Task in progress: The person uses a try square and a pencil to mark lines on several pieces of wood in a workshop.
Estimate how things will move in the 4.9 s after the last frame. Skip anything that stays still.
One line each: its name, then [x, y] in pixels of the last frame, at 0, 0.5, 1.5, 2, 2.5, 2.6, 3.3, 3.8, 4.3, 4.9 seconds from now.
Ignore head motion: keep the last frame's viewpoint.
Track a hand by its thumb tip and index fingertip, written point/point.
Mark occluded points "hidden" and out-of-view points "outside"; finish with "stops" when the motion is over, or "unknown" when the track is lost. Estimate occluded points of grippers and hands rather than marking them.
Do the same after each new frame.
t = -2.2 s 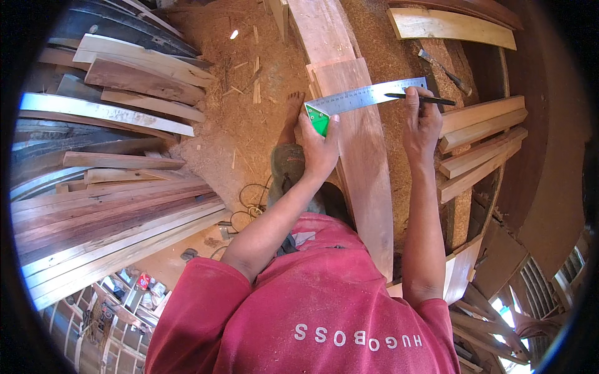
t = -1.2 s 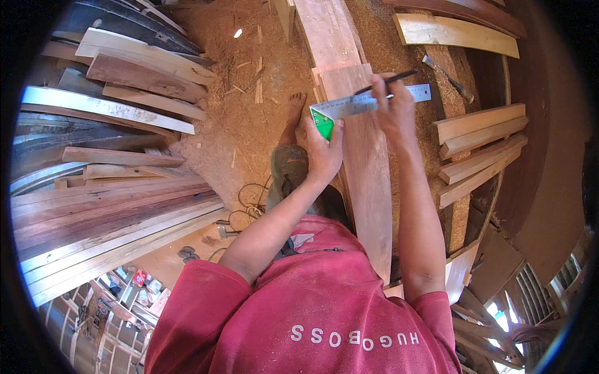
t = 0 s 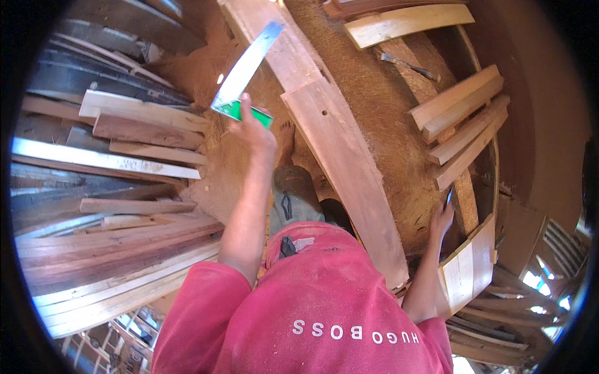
try square with green handle: [236, 84] [264, 65] [303, 67] [412, 253] [395, 266] [394, 267] [397, 270] stops
black marking pen: [448, 198] [394, 282] [402, 277] [415, 310] [389, 300] [386, 297] [393, 292] [393, 290] [394, 289] [376, 305]
reddish wooden plank with a round hole: [354, 178] [364, 195] [356, 209] [341, 214] stops
left hand: [246, 94]/[246, 100] [295, 91]/[274, 79] [311, 80]/[295, 72] [403, 252]/[415, 236] [396, 257]/[409, 244] [393, 261]/[406, 248] [396, 262]/[407, 252] stops
right hand: [440, 201]/[446, 198] [392, 276]/[387, 276] [396, 272]/[391, 279] [417, 301]/[416, 299] [397, 297]/[397, 287] [394, 298]/[393, 285] [394, 282]/[398, 282] [395, 281]/[398, 281] [395, 279]/[399, 280] [374, 295]/[379, 295]

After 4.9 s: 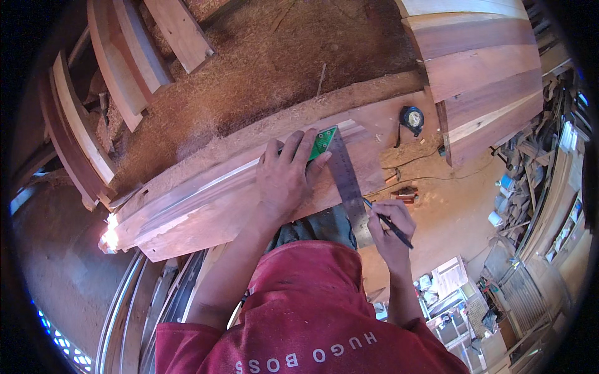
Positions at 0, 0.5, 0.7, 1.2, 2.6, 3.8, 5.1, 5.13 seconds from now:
try square with green handle: [343, 166] [343, 167] [343, 169] [159, 191] [169, 240] [169, 241] [183, 245] [182, 246]
black marking pen: [388, 223] [377, 167] [389, 230] [350, 211] [163, 196] [163, 196] [138, 238] [135, 234]
left hand: [326, 158]/[312, 131] [327, 157]/[313, 131] [326, 157]/[312, 131] [192, 203]/[181, 199] [171, 211]/[153, 213] [169, 211]/[152, 214] [179, 203]/[164, 203] [176, 204]/[162, 205]
right hand: [372, 214]/[377, 209] [356, 152]/[358, 145] [372, 217]/[376, 211] [325, 204]/[320, 183] [173, 211]/[174, 206] [172, 212]/[173, 208] [144, 247]/[144, 242] [142, 243]/[142, 238]

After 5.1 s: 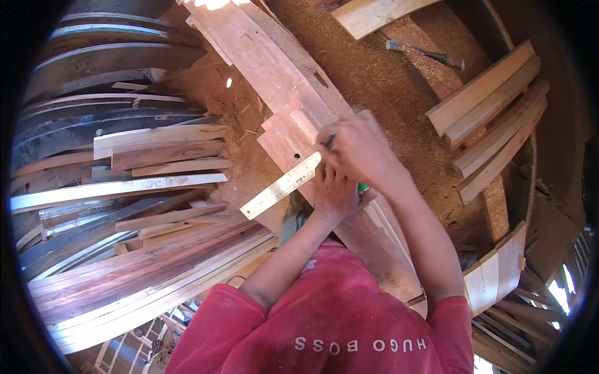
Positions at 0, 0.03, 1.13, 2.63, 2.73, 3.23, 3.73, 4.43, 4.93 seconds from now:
try square with green handle: [295, 177] [295, 177] [281, 188] [457, 278] [449, 290] [433, 296] [423, 294] [372, 300] [367, 307]
black marking pen: [329, 141] [336, 136] [295, 160] [437, 310] [422, 316] [401, 319] [384, 312] hidden hidden
reddish wooden plank with a round hole: [356, 229] [356, 229] [356, 229] [365, 225] [366, 226] [368, 236] [368, 226] [398, 8] outside
left hand: [371, 190]/[358, 159] [371, 189]/[358, 157] [372, 185]/[359, 154] [341, 241]/[386, 226] [343, 237]/[386, 221] [357, 235]/[381, 238] [337, 233]/[379, 209] [387, 38]/outside outside
right hand: [320, 155]/[324, 150] [326, 151]/[329, 146] [296, 166]/[301, 164] [440, 303]/[438, 301] [429, 310]/[426, 308] [410, 317]/[409, 311] [396, 313]/[395, 308] [352, 303]/[349, 299] [339, 313]/[338, 309]

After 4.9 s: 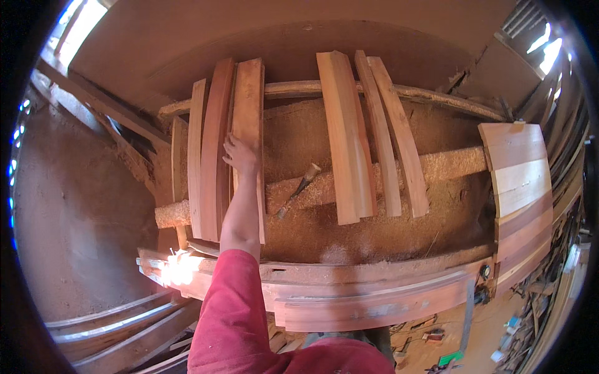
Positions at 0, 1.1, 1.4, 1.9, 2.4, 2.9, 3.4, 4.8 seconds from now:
try square with green handle: [466, 327] [456, 283] [457, 283] [458, 284] [459, 285] [460, 287] [458, 284] [459, 281]
black marking pen: hidden [438, 313] [443, 311] [445, 311] [445, 312] [447, 313] [468, 325] [477, 305]
reddish wooden plank with a round hole: [248, 140] [275, 165] stops
left hand: [262, 144]/[233, 137] [431, 316]/[455, 300] [430, 310]/[454, 294] [434, 312]/[454, 294] unknown
right hand: [450, 352]/[448, 350] [441, 304]/[439, 301] [443, 304]/[442, 301] [445, 305]/[444, 301] [447, 306]/[441, 306] [449, 307]/[443, 306] [473, 322]/[467, 318] [478, 303]/[475, 302]

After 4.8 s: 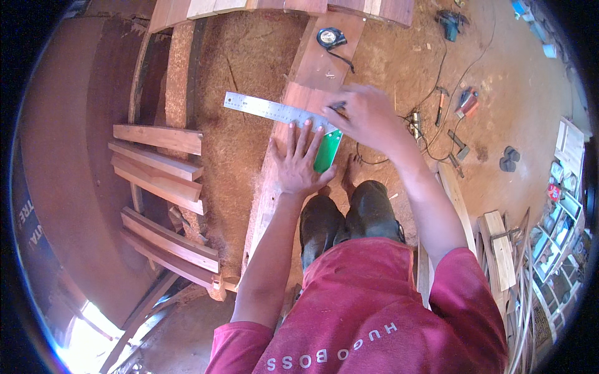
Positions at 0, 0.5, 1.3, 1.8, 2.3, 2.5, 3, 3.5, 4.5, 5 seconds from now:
try square with green handle: [295, 116] [297, 116] [301, 103] [302, 103] [302, 103] [301, 104] [289, 99] [300, 102] [233, 181] [274, 275]
black marking pen: [337, 107] [360, 122] [407, 163] [404, 158] [401, 131] [362, 100] [305, 84] [331, 83] [329, 118] [290, 209]
left hand: [336, 166]/[321, 128] [334, 166]/[320, 128] [330, 154]/[320, 113] [329, 154]/[320, 114] [331, 155]/[322, 114] [333, 155]/[322, 114] [340, 154]/[325, 116] [341, 155]/[326, 114] [258, 213]/[243, 205] [294, 288]/[294, 278]
right hand: [326, 110]/[331, 107] [352, 126]/[353, 120] [402, 163]/[402, 159] [400, 158]/[401, 154] [395, 132]/[394, 126] [355, 102]/[353, 97] [298, 88]/[300, 84] [324, 89]/[327, 84] [325, 127]/[323, 124] [293, 217]/[291, 213]

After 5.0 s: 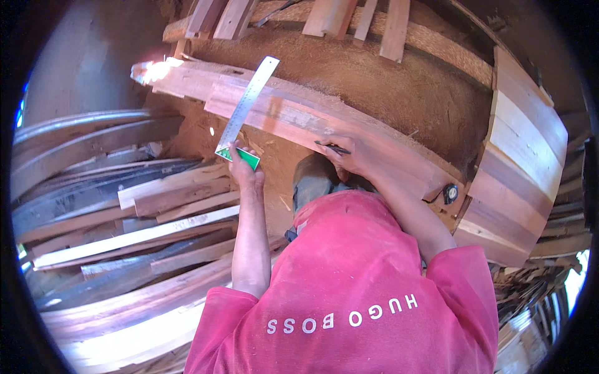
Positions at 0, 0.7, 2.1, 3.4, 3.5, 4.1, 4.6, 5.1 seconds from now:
try square with green handle: [239, 117] [256, 112] [250, 104] [244, 111] [244, 111] [248, 106] [247, 106] [249, 81]
black marking pen: [333, 148] [371, 134] [251, 72] [227, 94] [228, 94] [229, 83] [234, 81] [217, 127]
left hand: [227, 143]/[236, 141] [256, 132]/[252, 135] [253, 116]/[250, 123] [246, 115]/[246, 123] [246, 114]/[246, 123] [252, 117]/[249, 124] [250, 116]/[246, 123] [252, 117]/[241, 123]
right hand: [326, 151]/[326, 146] [362, 134]/[365, 131] [243, 81]/[247, 78] [223, 105]/[230, 102] [224, 104]/[231, 101] [227, 91]/[229, 85] [229, 92]/[238, 89] [220, 122]/[221, 115]

